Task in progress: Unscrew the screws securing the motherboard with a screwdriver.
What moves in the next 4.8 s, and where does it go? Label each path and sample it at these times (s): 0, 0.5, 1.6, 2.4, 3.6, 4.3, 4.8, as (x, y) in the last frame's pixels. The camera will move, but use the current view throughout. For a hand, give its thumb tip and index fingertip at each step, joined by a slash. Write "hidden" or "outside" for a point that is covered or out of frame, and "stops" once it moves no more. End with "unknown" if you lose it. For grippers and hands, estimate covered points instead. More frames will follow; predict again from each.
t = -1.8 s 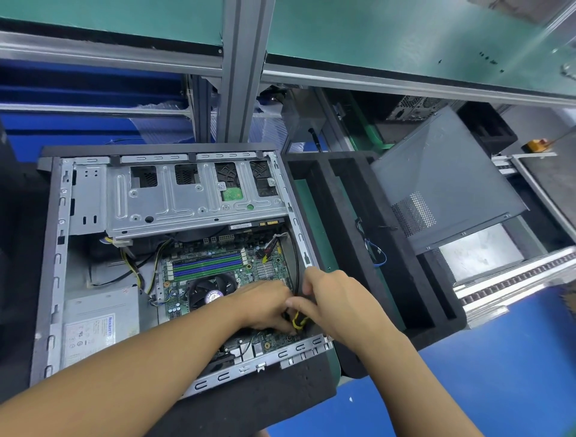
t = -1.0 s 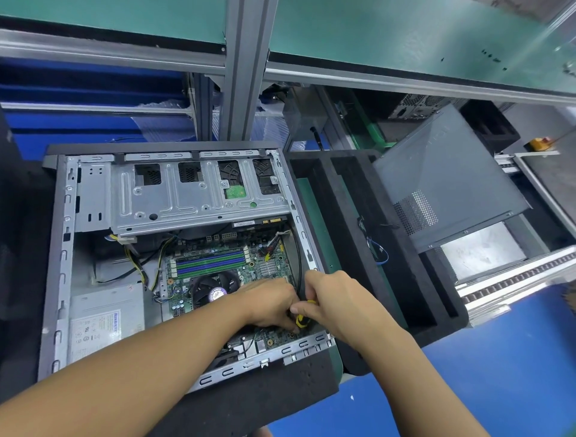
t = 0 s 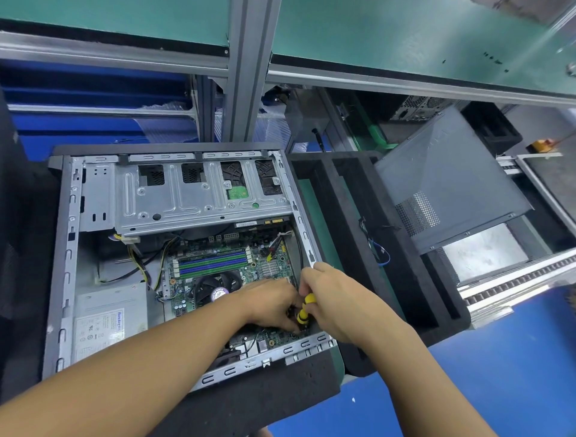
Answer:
right hand: (310, 301)/(305, 293) (299, 293)/(319, 290) (305, 299)/(306, 294) (308, 298)/(297, 298) (304, 296)/(310, 296) (307, 294)/(311, 293) (298, 289)/(316, 288)

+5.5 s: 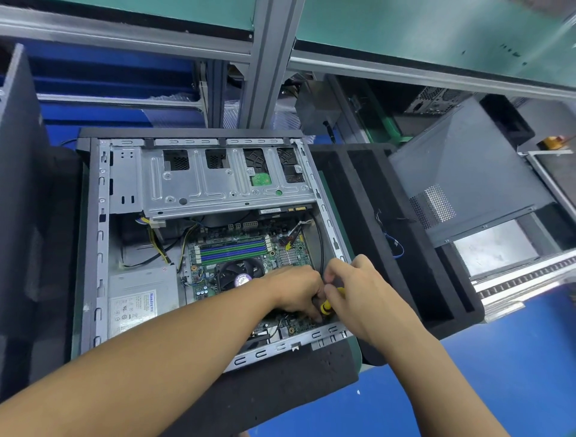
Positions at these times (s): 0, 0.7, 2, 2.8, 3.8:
right hand: (326, 283)/(329, 281) (318, 279)/(328, 276) (321, 273)/(323, 271) (315, 280)/(327, 276) (315, 273)/(323, 267)

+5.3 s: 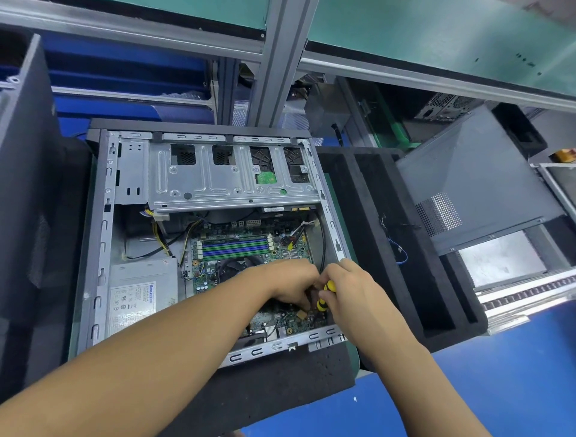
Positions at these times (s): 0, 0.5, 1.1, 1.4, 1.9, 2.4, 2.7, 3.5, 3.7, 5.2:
yellow and black screwdriver: (324, 299) (328, 289) (352, 270) (369, 266) (357, 275) (444, 283) (475, 293) (461, 282) (442, 263) (306, 256)
left hand: (308, 306)/(310, 300) (300, 313)/(309, 302) (311, 313)/(307, 305) (310, 281)/(315, 288) (316, 234)/(324, 238) (411, 261)/(417, 273) (429, 280)/(429, 289) (387, 270)/(384, 278) (400, 245)/(409, 264) (262, 304)/(244, 253)
right hand: (320, 284)/(322, 278) (335, 267)/(331, 264) (373, 249)/(368, 245) (394, 245)/(388, 257) (366, 292)/(367, 279) (445, 290)/(429, 296) (479, 296)/(465, 305) (465, 283)/(454, 290) (447, 266)/(437, 267) (308, 248)/(305, 239)

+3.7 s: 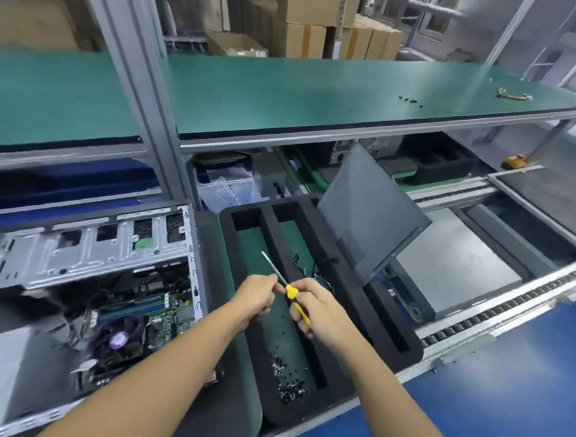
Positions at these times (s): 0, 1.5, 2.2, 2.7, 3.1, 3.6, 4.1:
yellow and black screwdriver: (291, 291) (157, 306) (166, 287) (164, 288) (162, 288) (155, 283) (150, 284)
left hand: (273, 281)/(280, 298) (139, 362)/(138, 315) (172, 299)/(175, 299) (171, 298)/(176, 297) (171, 297)/(174, 299) (171, 300)/(171, 302) (175, 299)/(174, 296)
right hand: (296, 293)/(286, 295) (161, 298)/(155, 290) (175, 284)/(166, 270) (170, 285)/(165, 274) (163, 280)/(164, 276) (143, 273)/(165, 265) (144, 281)/(145, 272)

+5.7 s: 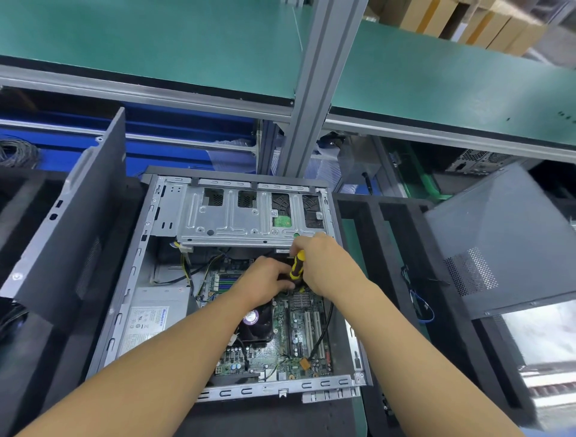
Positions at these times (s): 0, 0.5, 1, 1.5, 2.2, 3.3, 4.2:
right hand: (306, 264)/(292, 252) (305, 263)/(293, 256) (299, 254)/(301, 248) (293, 252)/(297, 250) (305, 261)/(289, 254) (295, 256)/(292, 250) (290, 261)/(298, 253)

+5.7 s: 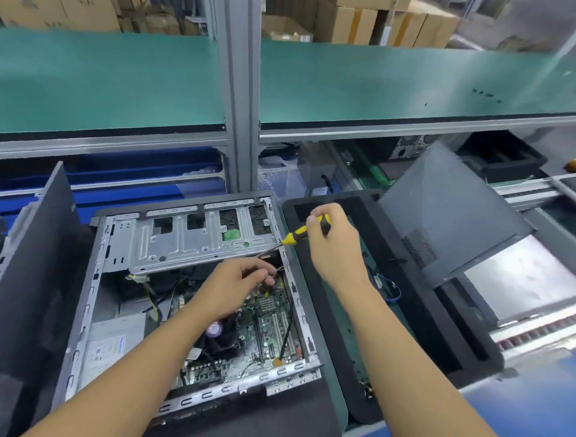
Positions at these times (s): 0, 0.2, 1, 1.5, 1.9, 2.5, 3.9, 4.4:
yellow and black screwdriver: (294, 236) (345, 239) (428, 286) (308, 234) (259, 252) (269, 278) stops
left hand: (265, 270)/(276, 272) (315, 276)/(327, 283) (364, 298)/(376, 309) (278, 258)/(287, 261) (253, 282)/(264, 284) (261, 289)/(269, 286) (260, 287)/(268, 287) (272, 295)/(277, 285)
right hand: (313, 216)/(312, 218) (364, 216)/(368, 228) (448, 260)/(446, 272) (318, 208)/(322, 218) (261, 241)/(259, 230) (270, 270)/(263, 263) (270, 268)/(261, 262) (266, 276)/(264, 268)

